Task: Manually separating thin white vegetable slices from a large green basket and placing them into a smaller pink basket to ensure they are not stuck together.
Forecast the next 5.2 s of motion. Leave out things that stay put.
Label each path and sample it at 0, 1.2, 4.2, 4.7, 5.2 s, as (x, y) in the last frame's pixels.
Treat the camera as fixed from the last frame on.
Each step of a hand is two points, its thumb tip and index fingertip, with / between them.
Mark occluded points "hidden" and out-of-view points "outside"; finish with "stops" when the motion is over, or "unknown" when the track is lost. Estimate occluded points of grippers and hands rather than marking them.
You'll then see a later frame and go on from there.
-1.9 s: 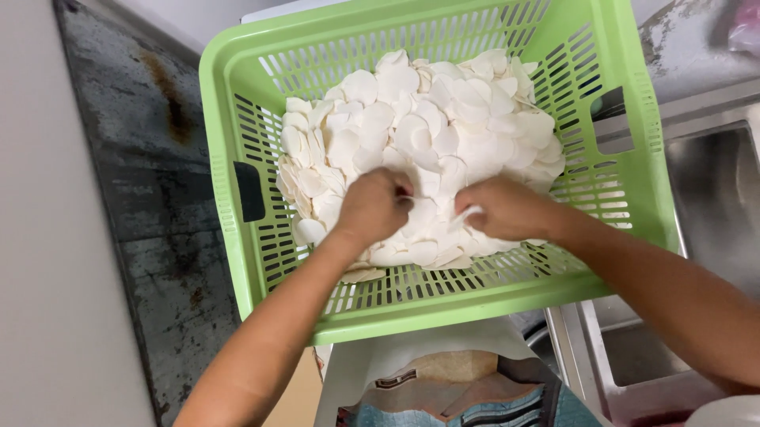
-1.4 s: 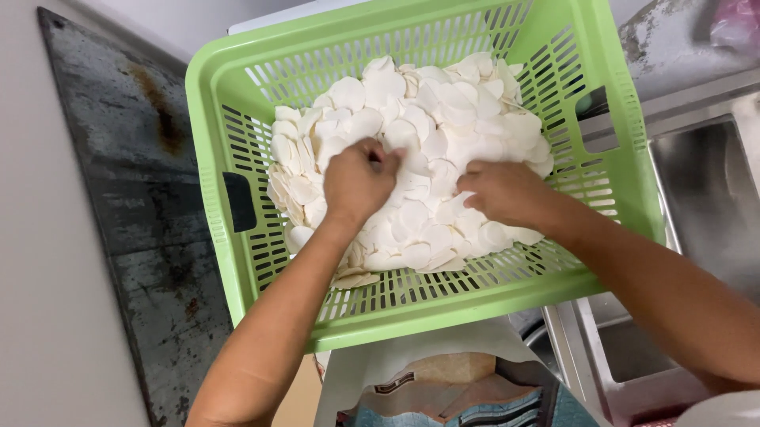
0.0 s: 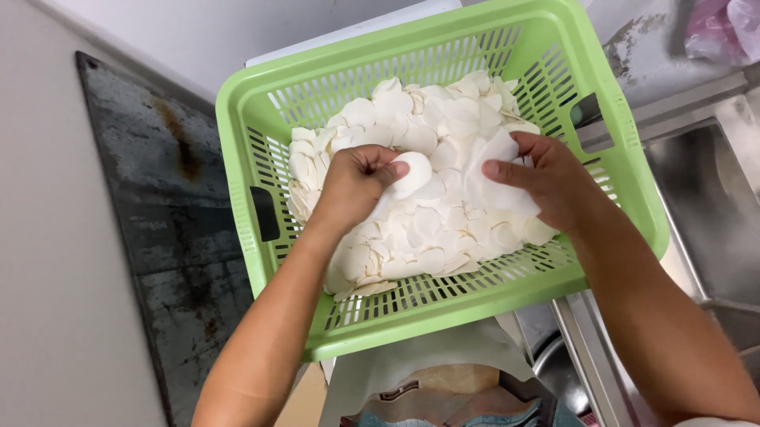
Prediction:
large green plastic basket: (427, 172) (427, 172) (427, 172) (315, 172) (310, 174)
small pink plastic basket: hidden outside outside outside (675, 424)
handful of white vegetable slices: (501, 176) (499, 249) hidden hidden hidden
round white vegetable slice: (410, 173) (437, 241) hidden hidden hidden
left hand: (404, 171)/(404, 165) (451, 209)/(464, 204) (256, 338)/(179, 392) (217, 309)/(189, 294) (207, 307)/(181, 293)
right hand: (481, 171)/(481, 153) (497, 231)/(500, 220) unknown

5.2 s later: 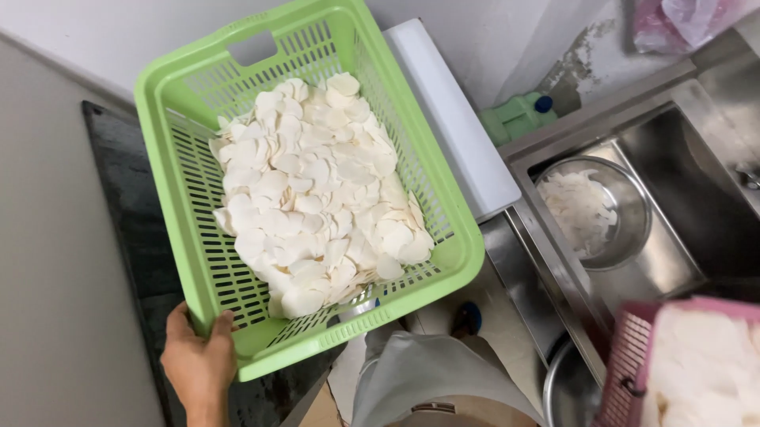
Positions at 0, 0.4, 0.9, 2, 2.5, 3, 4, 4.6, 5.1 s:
small pink plastic basket: (695, 374) (631, 214) (484, 147) (468, 124) stops
clump of white vegetable slices: hidden hidden hidden hidden hidden (315, 207) (287, 217) (329, 210) (334, 198)
left hand: (224, 313)/(198, 305) (221, 312)/(190, 303) (230, 307)/(184, 304) (301, 233)/(280, 202) (323, 266)/(304, 238) (292, 260)/(286, 233) (277, 238)/(279, 224) (309, 205)/(302, 186) (319, 198)/(297, 165)
right hand: (716, 378)/(709, 372) (688, 267)/(693, 267) (528, 120)/(523, 111) (381, 167)/(364, 145) (347, 231)/(322, 219) (335, 199)/(337, 206) (308, 219)/(300, 217) (333, 208)/(329, 194) (363, 154)/(369, 165)

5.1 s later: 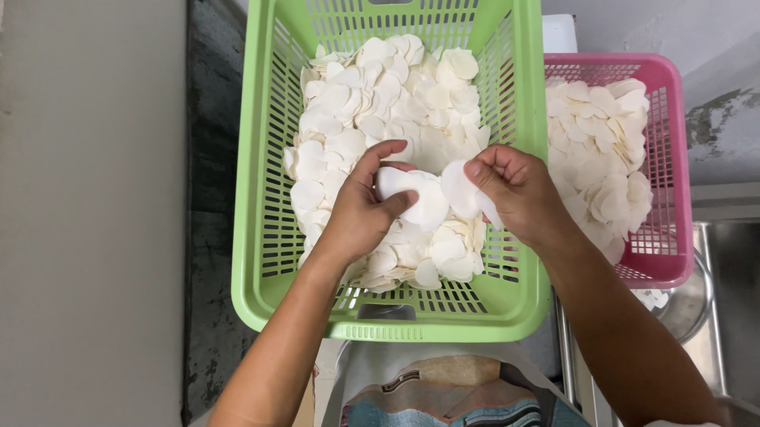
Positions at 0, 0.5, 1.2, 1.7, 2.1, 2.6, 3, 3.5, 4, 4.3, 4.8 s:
clump of white vegetable slices: (425, 196) (455, 192) (461, 194) (448, 204) (429, 195) (443, 194) (457, 189) (467, 197) (503, 186) (564, 183) hidden
left hand: (415, 193)/(404, 147) (453, 202)/(451, 192) (464, 199)/(453, 197) (446, 219)/(446, 192) (438, 195)/(413, 158) (446, 191)/(427, 164) (447, 190)/(438, 157) (475, 199)/(456, 182) (500, 177)/(495, 171) (542, 165)/(544, 162) (512, 162)/(505, 127)
right hand: (475, 161)/(473, 173) (480, 179)/(485, 184) (465, 206)/(466, 177) (471, 190)/(469, 177) (470, 213)/(468, 211) (592, 162)/(592, 150) (506, 187)/(508, 164) (488, 215)/(494, 169) (544, 223)/(563, 181) (583, 198)/(585, 196) (663, 180)/(664, 176)

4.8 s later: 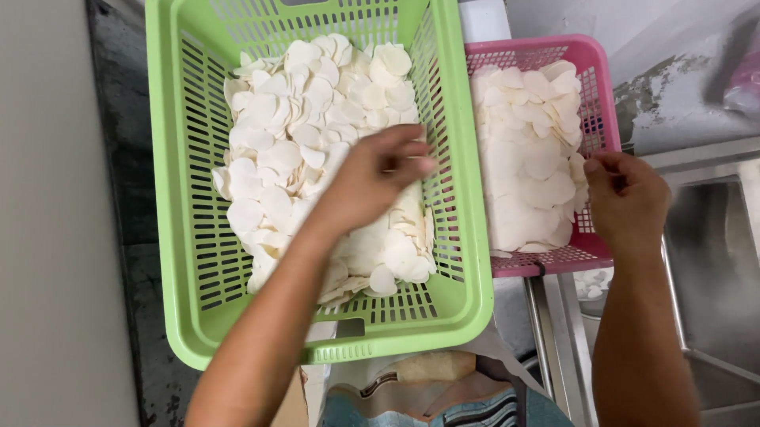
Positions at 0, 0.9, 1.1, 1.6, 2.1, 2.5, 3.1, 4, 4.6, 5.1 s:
clump of white vegetable slices: hidden (316, 248) (316, 231) (341, 208) (355, 204) (363, 206) (404, 189) (504, 169) (560, 179) hidden
left hand: (434, 165)/(428, 128) (299, 251)/(312, 240) (303, 227)/(303, 231) (345, 216)/(346, 197) (354, 207)/(356, 198) (360, 216)/(362, 212) (391, 197)/(389, 199) (504, 171)/(516, 155) (566, 171)/(548, 172) (441, 174)/(447, 143)
right hand: (592, 163)/(593, 158) (332, 266)/(322, 239) (330, 231)/(326, 215) (364, 186)/(360, 180) (370, 191)/(371, 208) (381, 181)/(376, 190) (428, 189)/(423, 168) (593, 186)/(610, 154) (565, 193)/(578, 168) (569, 189)/(574, 176)

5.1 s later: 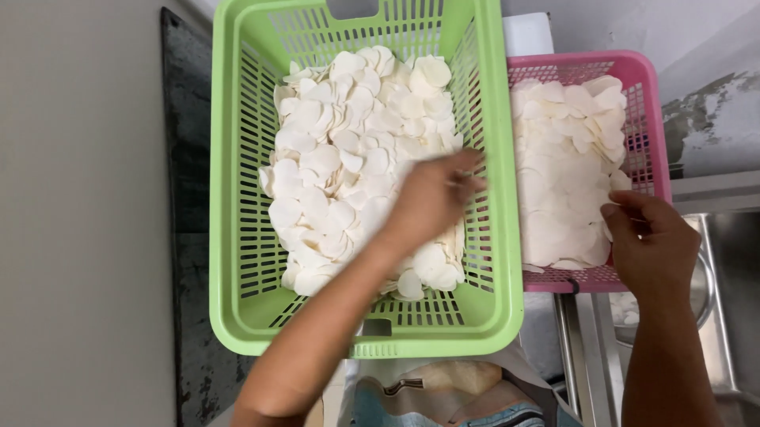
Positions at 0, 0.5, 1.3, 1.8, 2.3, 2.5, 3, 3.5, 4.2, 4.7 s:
clump of white vegetable slices: hidden hidden (389, 192) (371, 192) (429, 185) (538, 170) (634, 185) (618, 187) (616, 200) (650, 205)
left hand: (478, 186)/(485, 156) (377, 235)/(371, 206) (309, 195)/(307, 156) (348, 187)/(353, 183) (419, 179)/(420, 179) (538, 159)/(527, 161) (617, 196)/(615, 178) (573, 182)/(579, 173) (614, 192)/(599, 193) (577, 213)/(581, 195)
right hand: (609, 208)/(616, 195) (396, 226)/(383, 188) (397, 202)/(394, 171) (382, 189)/(381, 171) (474, 185)/(477, 151) (596, 156)/(612, 154) (623, 192)/(640, 171) (651, 189)/(666, 174) (632, 209)/(643, 190) (669, 199)/(675, 206)

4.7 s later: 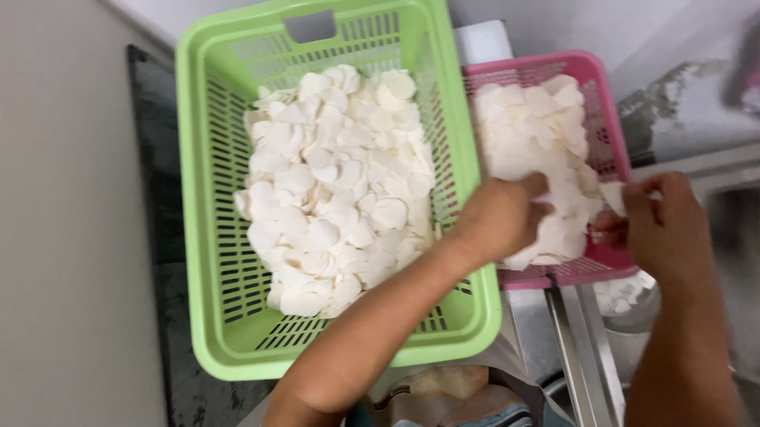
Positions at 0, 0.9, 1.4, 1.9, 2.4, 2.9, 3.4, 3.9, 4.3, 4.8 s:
stack of white vegetable slices: hidden hidden hidden hidden (369, 206) (366, 201) (398, 204) (660, 222) hidden hidden
left hand: (542, 210)/(545, 193) (304, 183)/(295, 163) (313, 178)/(298, 169) (296, 179)/(293, 179) (374, 210)/(375, 197) (379, 211)/(378, 198) (392, 201)/(404, 201) (459, 204)/(462, 193) (428, 201)/(432, 185) (368, 256)/(362, 218)
right hand: (628, 190)/(635, 196) (488, 210)/(482, 191) (484, 224)/(480, 199) (482, 223)/(476, 199) (403, 231)/(399, 182) (392, 227)/(396, 195) (421, 208)/(423, 198) (660, 227)/(662, 219) (681, 233)/(683, 230) (500, 199)/(499, 175)

